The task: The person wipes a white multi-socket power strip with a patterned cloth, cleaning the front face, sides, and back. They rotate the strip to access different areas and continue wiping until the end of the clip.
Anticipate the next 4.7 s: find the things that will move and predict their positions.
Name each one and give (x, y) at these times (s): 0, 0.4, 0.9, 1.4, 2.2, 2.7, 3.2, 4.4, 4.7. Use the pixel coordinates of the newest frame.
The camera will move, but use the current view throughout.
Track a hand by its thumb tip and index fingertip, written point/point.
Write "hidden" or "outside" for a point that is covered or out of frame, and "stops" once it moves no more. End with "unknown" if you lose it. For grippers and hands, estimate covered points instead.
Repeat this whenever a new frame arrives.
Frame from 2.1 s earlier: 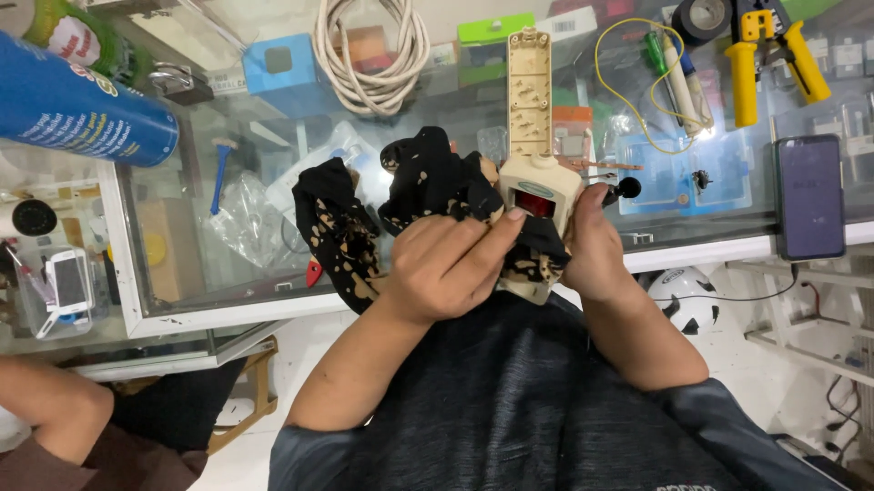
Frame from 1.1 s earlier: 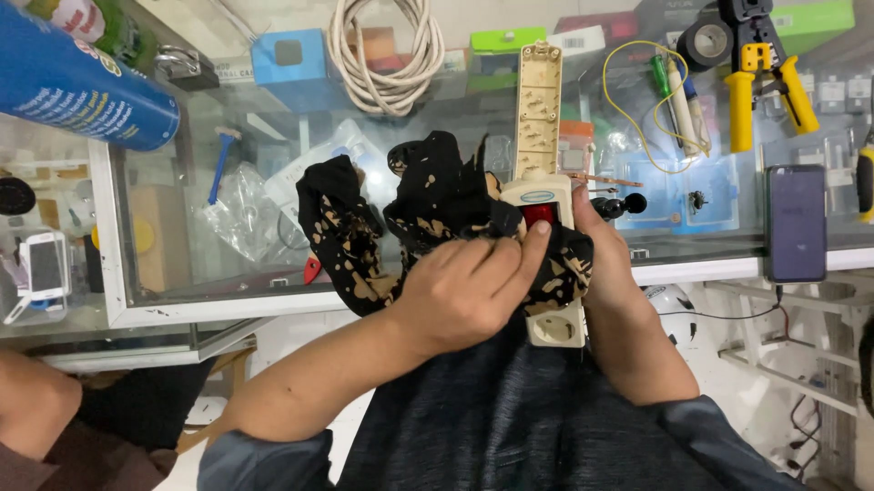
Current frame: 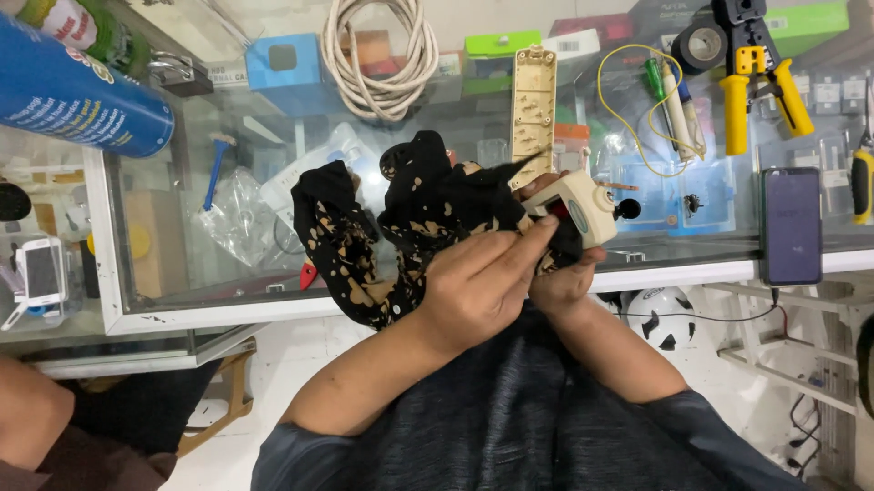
white power strip with red switch: (563, 218) (569, 219) (566, 220) (572, 215) (524, 178) (518, 166) (565, 137) (716, 112) (776, 129)
black and tan patterned cloth: (410, 218) (411, 212) (405, 210) (406, 219) (402, 221) (410, 218) (427, 205) (430, 218) (424, 218)
black tweezers: hidden hidden hidden hidden hidden hidden hidden (406, 181) (334, 214)
left hand: (528, 233)/(553, 213) (531, 222)/(551, 196) (522, 222)/(540, 199) (506, 238)/(522, 215) (529, 239)/(534, 221) (537, 237)/(548, 222) (511, 238)/(525, 226) (404, 193)/(391, 152) (335, 228)/(331, 205)
right hand: (604, 262)/(540, 193) (605, 253)/(546, 188) (615, 268)/(551, 208) (633, 252)/(602, 141) (531, 255)/(603, 214) (527, 241)/(581, 213) (564, 229)/(653, 183) (699, 214)/(812, 182) (742, 232)/(820, 188)

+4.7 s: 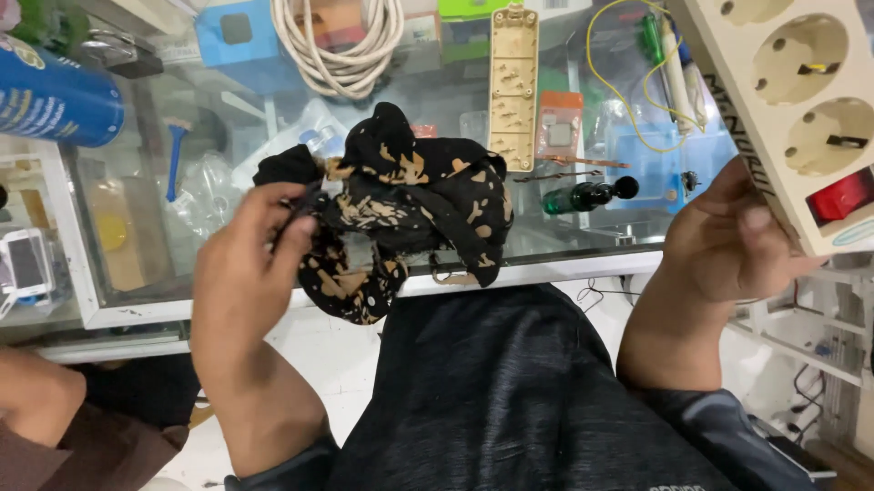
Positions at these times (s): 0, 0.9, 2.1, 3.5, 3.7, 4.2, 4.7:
white power strip with red switch: (799, 95) (651, 90) (635, 136) (567, 202) (569, 216) (738, 182) (711, 179)
small green spray bottle: (584, 198) (584, 198) hidden (501, 194) (507, 232) (583, 153) (593, 88)
black tweezers: (303, 202) (210, 197) stops
left hand: (303, 218)/(299, 192) (375, 224)/(369, 198) (537, 183)/(588, 216) (520, 217)/(506, 222) (526, 240)/(505, 218) (597, 173)/(580, 138) (596, 112)/(574, 72)
right hand: (753, 214)/(846, 166) (699, 144)/(749, 66) (789, 116)/(690, 86) (605, 171)/(536, 202) (604, 182)/(532, 218) (781, 171)/(706, 159) (762, 165)/(685, 139)

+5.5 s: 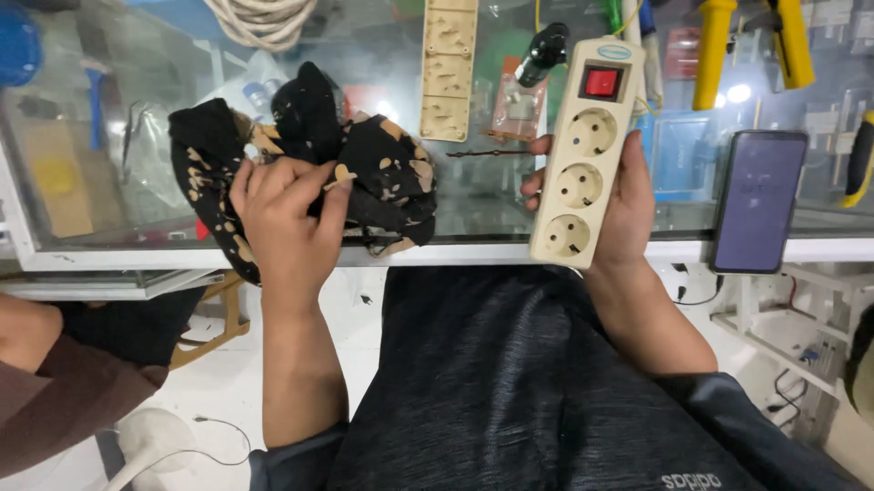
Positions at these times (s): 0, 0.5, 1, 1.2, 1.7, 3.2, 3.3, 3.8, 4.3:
white power strip with red switch: (587, 153) (448, 166) (387, 118) (377, 128) (407, 168) (431, 146) (424, 142) (417, 134) (387, 150)
black and tan patterned cloth: (311, 164) (288, 190) (244, 180) (250, 189) (265, 227) (250, 210) (251, 206) (266, 194) (257, 192)
left hand: (347, 180)/(341, 171) (308, 231)/(320, 248) (378, 223)/(365, 152) (359, 290)/(379, 249) (305, 317)/(239, 248) (362, 343)/(365, 246) (358, 327)/(353, 243) (351, 287)/(369, 277) (317, 263)/(332, 211)
right hand: (643, 136)/(554, 134) (493, 142)/(410, 141) (404, 147)/(387, 111) (427, 140)/(364, 128) (434, 136)/(370, 117) (470, 147)/(407, 128) (469, 138)/(395, 113) (446, 157)/(392, 71) (418, 162)/(361, 73)

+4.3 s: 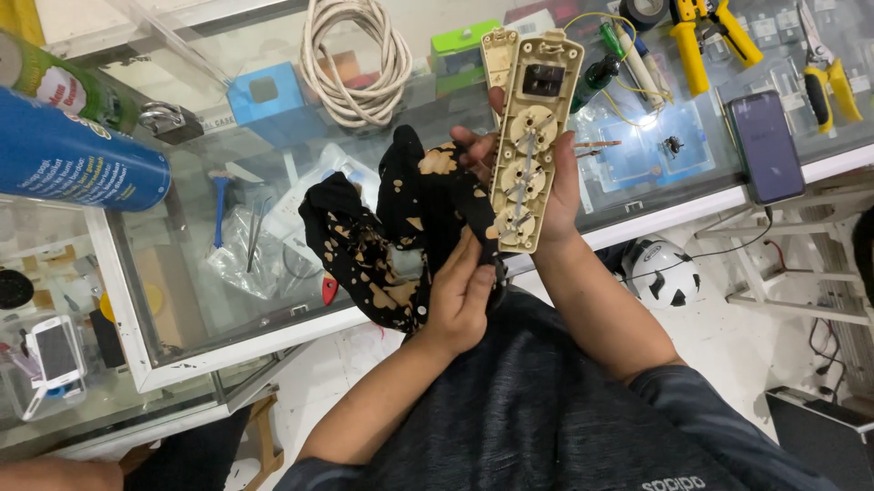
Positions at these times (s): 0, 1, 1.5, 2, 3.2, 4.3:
white power strip with red switch: (533, 143) (543, 146) (630, 134) (568, 179) (472, 195) (466, 196)
black and tan patterned cloth: (403, 225) (399, 213) (418, 216) (421, 209) (416, 216) (416, 216)
paintbrush with red-tipped handle: (329, 289) (329, 289) (329, 289) (329, 289) (329, 289) (305, 296)
left hand: (478, 263)/(476, 219) (478, 236)/(481, 198) (466, 269)/(429, 209) (498, 229)/(473, 187) (471, 225)/(442, 193) (317, 313)/(290, 293)
right hand: (572, 137)/(495, 98) (564, 147)/(528, 97) (675, 149)/(602, 115) (599, 169)/(536, 156) (512, 261)/(496, 186) (471, 281)/(491, 185)

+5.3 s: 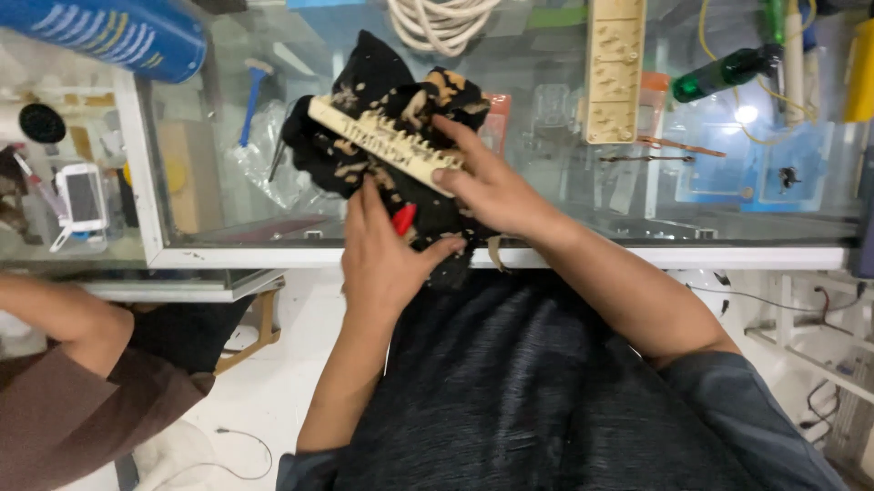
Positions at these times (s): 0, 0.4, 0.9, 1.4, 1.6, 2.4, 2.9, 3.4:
white power strip with red switch: (386, 145) (492, 145) (516, 162) (514, 161) (514, 161) (520, 154) (523, 138) (527, 129)
black and tan patterned cloth: (389, 136) (370, 139) (341, 110) (347, 120) stops
paintbrush with red-tipped handle: (404, 221) (377, 196) (301, 135) (379, 222) (421, 202) (474, 178) (474, 183) (501, 195)
left hand: (459, 241)/(360, 168) (385, 205)/(365, 147) (318, 156)/(275, 76) (334, 204)/(371, 177) (412, 200)/(430, 191) (499, 169)/(486, 174) (495, 169)/(482, 182) (522, 186)/(504, 199)
right hand: (435, 172)/(434, 111) (558, 202)/(531, 131) (530, 233)/(569, 159) (522, 251)/(568, 165) (526, 265)/(557, 150) (496, 240)/(539, 134) (494, 221)/(550, 130) (500, 205)/(555, 123)

